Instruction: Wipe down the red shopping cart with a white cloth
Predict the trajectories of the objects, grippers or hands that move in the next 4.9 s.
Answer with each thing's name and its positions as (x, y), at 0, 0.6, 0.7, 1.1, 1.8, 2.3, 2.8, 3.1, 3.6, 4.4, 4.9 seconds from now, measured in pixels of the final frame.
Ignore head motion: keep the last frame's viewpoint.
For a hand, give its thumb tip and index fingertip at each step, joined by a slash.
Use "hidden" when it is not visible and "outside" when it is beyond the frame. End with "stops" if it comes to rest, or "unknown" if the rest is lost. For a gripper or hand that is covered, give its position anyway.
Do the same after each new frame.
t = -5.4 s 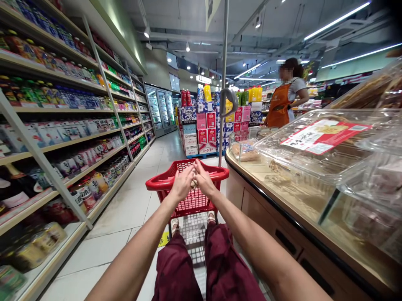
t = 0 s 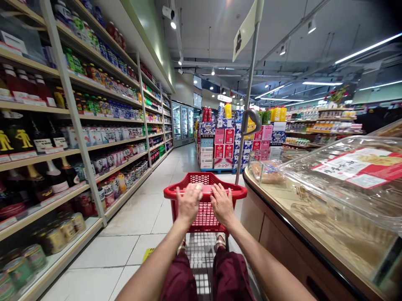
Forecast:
red shopping cart: (203, 208) (202, 208) (202, 209) (202, 208) (198, 208) (200, 195) (189, 193) (182, 197) (178, 205) (191, 211) (194, 210)
white cloth: (200, 191) (184, 190) (203, 192) (206, 191) (182, 190) (208, 188) (215, 189) (211, 191) (198, 197) (167, 208) (176, 211)
left hand: (193, 195)/(197, 186) (188, 193)/(191, 185) (195, 194)/(199, 185) (200, 193)/(205, 184) (185, 192)/(190, 186) (207, 193)/(211, 188) (209, 194)/(212, 188) (204, 197)/(207, 192) (194, 201)/(197, 194) (175, 211)/(180, 203) (165, 218)/(170, 208)
right hand: (213, 195)/(211, 187) (214, 195)/(213, 187) (214, 195)/(212, 186) (218, 194)/(216, 186) (212, 197)/(211, 188) (222, 184)/(220, 180) (228, 183)/(223, 181) (229, 184)/(225, 181) (217, 192)/(215, 194) (224, 197)/(221, 197) (229, 197)/(226, 196)

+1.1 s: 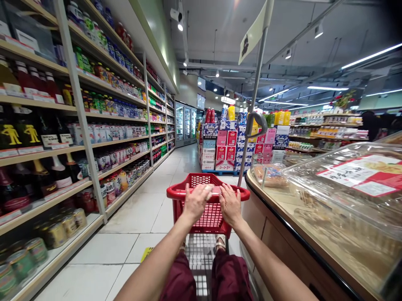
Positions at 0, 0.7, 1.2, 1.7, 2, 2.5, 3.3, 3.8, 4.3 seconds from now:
red shopping cart: (204, 209) (200, 209) (202, 196) (192, 193) (185, 198) (181, 205) (193, 212) stops
white cloth: (209, 192) (185, 190) (211, 189) (218, 191) (214, 192) (200, 198) (169, 208) (178, 211) (155, 206)
left hand: (203, 194)/(208, 185) (188, 192)/(193, 187) (210, 194)/(214, 190) (212, 195)/(215, 190) (207, 198)/(209, 193) (196, 202)/(200, 195) (177, 211)/(182, 203) (167, 218)/(172, 208) (163, 210)/(167, 202)
right hand: (221, 196)/(219, 187) (214, 198)/(213, 189) (225, 186)/(223, 182) (231, 185)/(225, 183) (232, 186)/(228, 182) (220, 194)/(217, 195) (227, 199)/(224, 198) (232, 199)/(229, 198) (227, 201)/(224, 198)

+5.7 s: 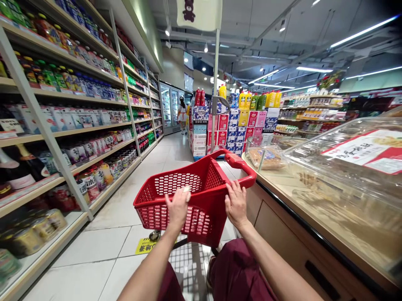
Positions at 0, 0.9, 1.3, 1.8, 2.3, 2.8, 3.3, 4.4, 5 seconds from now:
white cloth: (187, 191) (211, 190) (228, 174) (224, 203) (219, 200) (159, 208) (147, 234) (195, 202) (216, 208)
left hand: (186, 199)/(191, 189) (212, 198)/(214, 189) (183, 210)/(181, 195) (181, 213)/(181, 196) (176, 221)/(175, 203) (137, 245)/(136, 227) (126, 253)/(125, 236) (178, 228)/(179, 210) (192, 218)/(193, 199)
right hand: (228, 197)/(225, 184) (209, 210)/(208, 191) (230, 184)/(221, 181) (230, 208)/(220, 205) (223, 212)/(214, 209) (163, 228)/(157, 228) (144, 240)/(141, 241) (200, 217)/(194, 216) (223, 212)/(216, 210)

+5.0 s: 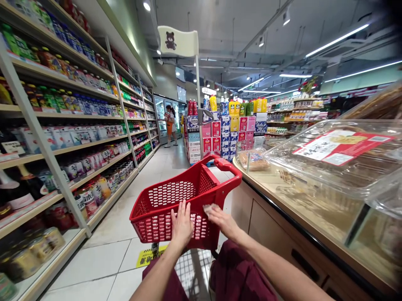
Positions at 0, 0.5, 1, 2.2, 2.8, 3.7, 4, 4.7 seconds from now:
red shopping cart: (183, 206) (182, 200) (182, 195) (182, 194) (182, 194) (183, 191) stops
white cloth: (209, 208) (213, 182) (229, 168) (209, 175) (206, 179) (226, 168) (224, 168) (221, 170)
left hand: (187, 219)/(188, 203) (182, 217)/(184, 199) (185, 210)/(184, 195) (180, 209)/(180, 195) (181, 213)/(180, 196) stops
right hand: (215, 211)/(209, 211) (219, 184)/(214, 182) (223, 176)/(219, 172) (216, 178)/(211, 175) (214, 182)/(209, 178) (220, 180)/(217, 174) (219, 180)/(215, 175) (215, 181)/(212, 175)

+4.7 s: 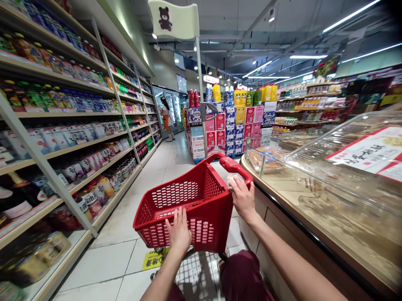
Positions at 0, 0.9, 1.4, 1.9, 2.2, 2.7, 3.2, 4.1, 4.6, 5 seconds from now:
white cloth: (232, 180) (212, 199) (166, 217) (162, 218) (152, 221) (167, 217) (174, 213) (188, 205) (215, 198) (226, 195)
left hand: (184, 232)/(184, 209) (204, 208)/(209, 196) (171, 221)/(177, 210) (153, 232)/(159, 218) (151, 232)/(158, 217) (158, 230)/(164, 217) unknown
right hand: (226, 194)/(221, 186) (225, 197)/(223, 183) (207, 207)/(203, 202) (205, 213)/(201, 208) (205, 212)/(201, 207) (216, 201)/(213, 195) (224, 200)/(221, 193) (234, 197)/(231, 187) (238, 195)/(234, 184) (238, 193)/(235, 184)

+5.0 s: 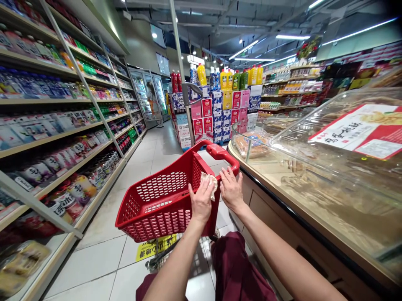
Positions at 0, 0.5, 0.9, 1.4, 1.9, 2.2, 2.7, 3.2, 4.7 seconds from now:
red shopping cart: (174, 196) (174, 198) (173, 200) (176, 201) (175, 198) (176, 197) (174, 194) (169, 195) (178, 219)
white cloth: (211, 185) (179, 200) (167, 206) (178, 202) (128, 221) (160, 208) (134, 214) (158, 202) hidden
left hand: (200, 196)/(207, 186) (184, 204)/(189, 194) (172, 213)/(176, 200) (167, 215)/(172, 203) (139, 228)/(143, 212) (149, 225)/(157, 211) (140, 222)/(145, 206) (161, 210)/(165, 196) (197, 210)/(199, 204)
right hand: (224, 182)/(220, 173) (218, 187)/(213, 177) (208, 193)/(203, 183) (198, 199)/(193, 191) (193, 200)/(187, 194) (193, 202)/(188, 194) (196, 197)/(191, 188) (199, 193)/(193, 183) unknown

